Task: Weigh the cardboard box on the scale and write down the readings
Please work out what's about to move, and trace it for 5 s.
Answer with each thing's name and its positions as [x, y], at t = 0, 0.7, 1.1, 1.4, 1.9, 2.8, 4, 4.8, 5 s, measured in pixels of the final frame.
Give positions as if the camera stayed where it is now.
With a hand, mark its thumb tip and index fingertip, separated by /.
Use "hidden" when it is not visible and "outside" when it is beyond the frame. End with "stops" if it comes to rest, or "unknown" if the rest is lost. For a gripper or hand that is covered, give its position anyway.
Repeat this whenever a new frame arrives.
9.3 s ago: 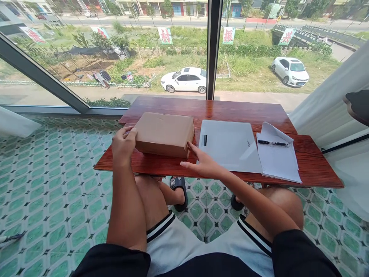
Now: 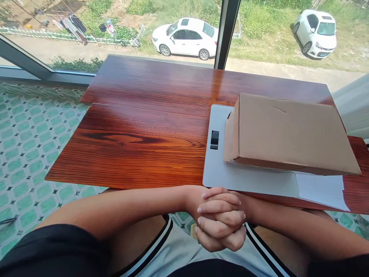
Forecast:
left hand: [209, 186]/[215, 196] [213, 185]/[218, 198] [209, 188]/[209, 193] [212, 185]/[213, 193] [206, 195]/[216, 210] [203, 197]/[217, 213] [218, 185]/[202, 214] [201, 199]/[195, 207] [199, 197]/[199, 213]

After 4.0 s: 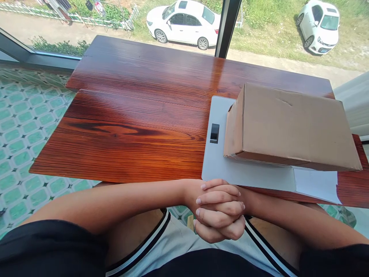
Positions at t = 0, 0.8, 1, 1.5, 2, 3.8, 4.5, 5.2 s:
left hand: [217, 179]/[200, 208] [200, 194]/[194, 201] [198, 191]/[198, 207] [201, 188]/[205, 216] [209, 190]/[215, 206] [175, 222]/[179, 209] [174, 223]/[176, 212] [179, 220]/[181, 208]
right hand: [242, 194]/[243, 202] [243, 199]/[242, 205] [244, 198]/[242, 205] [243, 197]/[242, 204] [244, 200]/[243, 210] [241, 208]/[239, 214] [240, 207]/[240, 214] [241, 204]/[240, 214]

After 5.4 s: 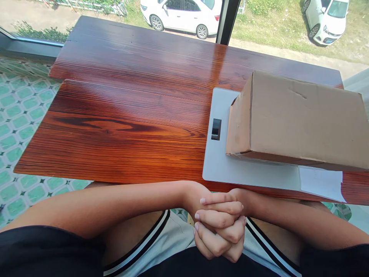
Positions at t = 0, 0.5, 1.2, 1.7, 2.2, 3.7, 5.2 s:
left hand: [168, 217]/[173, 204] [176, 218]/[180, 202] [206, 202]/[193, 213] [205, 203]/[194, 212] [204, 201]/[192, 208] [202, 201]/[191, 206] [202, 203]/[195, 199]

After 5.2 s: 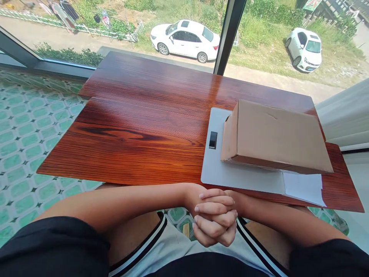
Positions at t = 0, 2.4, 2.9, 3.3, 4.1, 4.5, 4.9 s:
brown cardboard box: [273, 138] [273, 138] [273, 138] [273, 138] [270, 141] [265, 140] [265, 139]
left hand: [201, 200]/[194, 199] [207, 186]/[213, 188] [267, 231]/[273, 223] [280, 217]/[322, 195] [243, 136]/[228, 107] [257, 152]/[238, 124] [246, 139]/[237, 123]
right hand: [240, 206]/[238, 211] [229, 187]/[228, 184] [247, 189]/[239, 174] unknown

